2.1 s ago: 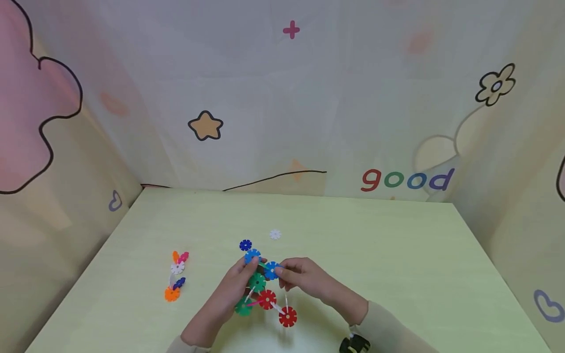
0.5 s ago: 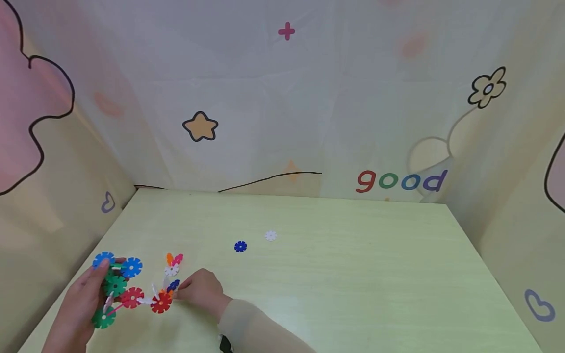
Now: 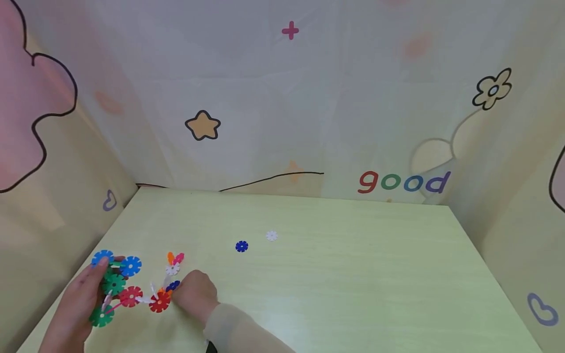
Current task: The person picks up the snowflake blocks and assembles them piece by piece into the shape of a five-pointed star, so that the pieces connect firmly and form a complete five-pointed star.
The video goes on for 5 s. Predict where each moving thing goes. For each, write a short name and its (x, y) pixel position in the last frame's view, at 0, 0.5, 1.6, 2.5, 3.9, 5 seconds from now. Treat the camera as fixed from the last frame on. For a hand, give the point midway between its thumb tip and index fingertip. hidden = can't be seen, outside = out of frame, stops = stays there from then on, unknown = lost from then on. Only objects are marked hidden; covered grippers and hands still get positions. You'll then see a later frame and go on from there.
large multicolored snowflake block assembly: (124, 289) (119, 289) (212, 276) (248, 283) (262, 281) (268, 285)
orange, navy and white snowflake cluster: (169, 290) (174, 286) (275, 258) (290, 267) (291, 261) (292, 262)
left hand: (130, 250) (125, 249) (220, 240) (258, 252) (272, 259) (277, 256)
right hand: (191, 289) (193, 282) (278, 253) (289, 263) (288, 249) (288, 250)

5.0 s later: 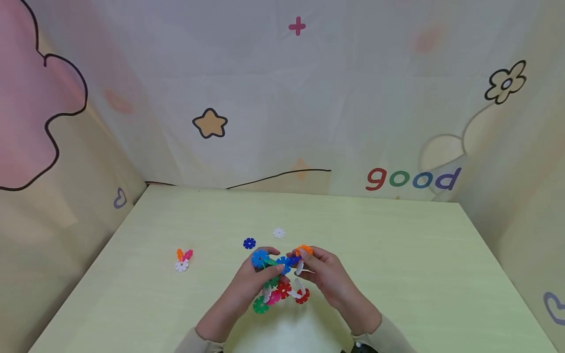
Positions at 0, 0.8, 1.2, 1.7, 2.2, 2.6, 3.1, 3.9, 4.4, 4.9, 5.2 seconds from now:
large multicolored snowflake block assembly: (276, 281) (281, 288) (283, 301) (281, 304) (271, 294) (274, 293) (275, 290) (265, 297) stops
orange, navy and white snowflake cluster: (300, 259) (301, 256) (290, 261) (281, 265) (256, 261) (258, 260) (260, 262) (251, 266) stops
left hand: (285, 253) (283, 251) (289, 257) (293, 266) (270, 254) (272, 252) (273, 252) (264, 258) stops
right hand: (296, 247) (297, 246) (287, 252) (279, 256) (299, 247) (293, 259) (293, 260) (296, 246) (287, 230) (281, 229) (282, 229)

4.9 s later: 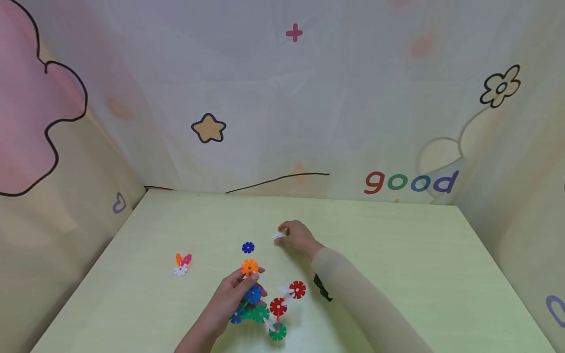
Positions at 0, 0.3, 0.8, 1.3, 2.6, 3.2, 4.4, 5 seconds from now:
large multicolored snowflake block assembly: (265, 305) (264, 301) (266, 300) (266, 298) (268, 298) (272, 297) (266, 290) (253, 303)
orange, navy and white snowflake cluster: (252, 273) (252, 269) (254, 267) (254, 266) (258, 264) (262, 263) (253, 257) (236, 273)
white snowflake disc: (278, 236) (278, 235) (286, 242) (290, 251) (280, 276) (280, 272) (271, 265) (256, 278)
left hand: (265, 266) (265, 263) (267, 260) (267, 259) (271, 256) (276, 255) (267, 250) (252, 263)
right hand: (280, 233) (281, 233) (289, 240) (294, 247) (284, 268) (283, 264) (278, 257) (284, 243)

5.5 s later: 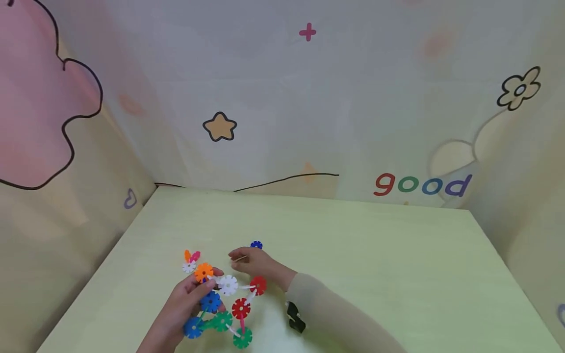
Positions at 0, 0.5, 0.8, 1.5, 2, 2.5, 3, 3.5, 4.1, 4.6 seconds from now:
large multicolored snowflake block assembly: (225, 310) (227, 307) (216, 316) (221, 315) (242, 295) (259, 286) (268, 287) (269, 287) (276, 288) (277, 286)
orange, navy and white snowflake cluster: (207, 277) (209, 273) (200, 281) (206, 282) (228, 265) (243, 260) (253, 259) (254, 259) (261, 259) (256, 257)
pink, orange and white snowflake cluster: (191, 261) (191, 261) (191, 261) (208, 249) (287, 241) (321, 255) (326, 261) (324, 254) (300, 251) (300, 257)
white snowflake disc: (228, 285) (230, 283) (220, 293) (226, 293) (247, 273) (262, 265) (273, 267) (272, 267) (279, 268) (277, 262)
left hand: (230, 267) (229, 264) (220, 272) (227, 273) (246, 258) (262, 254) (274, 259) (275, 259) (282, 259) (279, 253)
right hand: (237, 256) (209, 249) (206, 250) (223, 244) (286, 234) (313, 243) (319, 240) (317, 245) (297, 241) (296, 247)

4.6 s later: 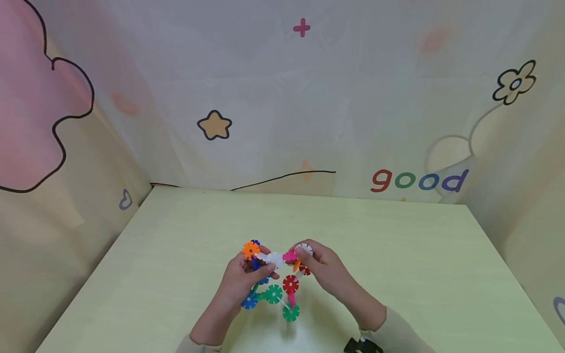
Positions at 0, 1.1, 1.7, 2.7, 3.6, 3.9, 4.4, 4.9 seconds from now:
large multicolored snowflake block assembly: (275, 284) (277, 286) (277, 295) (277, 312) (257, 305) (252, 302) (250, 298) (260, 301)
orange, navy and white snowflake cluster: (253, 256) (258, 259) (253, 268) (248, 314) (228, 313) (224, 311) (222, 307) (231, 307)
pink, orange and white snowflake cluster: (298, 256) (297, 259) (291, 256) (272, 277) (246, 274) (240, 270) (239, 267) (251, 271)
white snowflake disc: (275, 261) (278, 265) (274, 268) (265, 301) (243, 296) (237, 293) (236, 289) (246, 292)
navy blue snowflake disc: (255, 242) (255, 242) (255, 242) (255, 242) (255, 242) (252, 244) (256, 243) (280, 244)
left hand: (276, 252) (282, 256) (275, 258) (281, 273) (258, 270) (251, 265) (252, 262) (263, 264)
right hand: (294, 246) (292, 249) (292, 263) (282, 271) (261, 237) (256, 238) (261, 241) (281, 242)

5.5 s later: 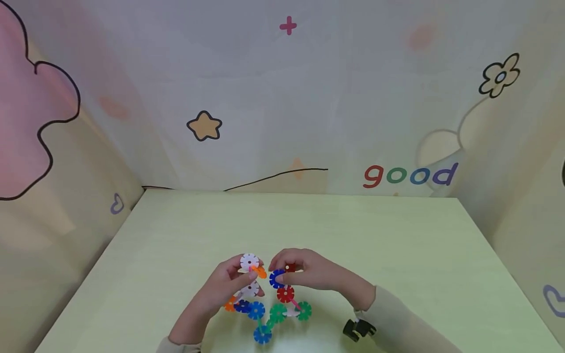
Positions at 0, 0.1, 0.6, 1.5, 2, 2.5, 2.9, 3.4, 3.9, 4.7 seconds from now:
large multicolored snowflake block assembly: (267, 300) (268, 300) (271, 296) (275, 294) (273, 290) stops
orange, navy and white snowflake cluster: (237, 304) (238, 304) (241, 299) (249, 298) (247, 293) (250, 291) (250, 295) stops
pink, orange and white snowflake cluster: (252, 267) (254, 267) (257, 263) (264, 265) (262, 258) (264, 256) (264, 260) (259, 258) stops
white snowflake disc: (250, 289) (251, 289) (254, 285) (262, 284) (260, 278) (262, 277) (263, 281) (258, 279) stops
navy blue snowflake disc: (277, 278) (277, 279) (279, 276) (278, 276) (275, 268) (278, 266) (278, 270) (274, 267) stops
right hand: (280, 272) (280, 274) (282, 271) (282, 271) (279, 264) (283, 266) (281, 267) (284, 257) (285, 264) (291, 254)

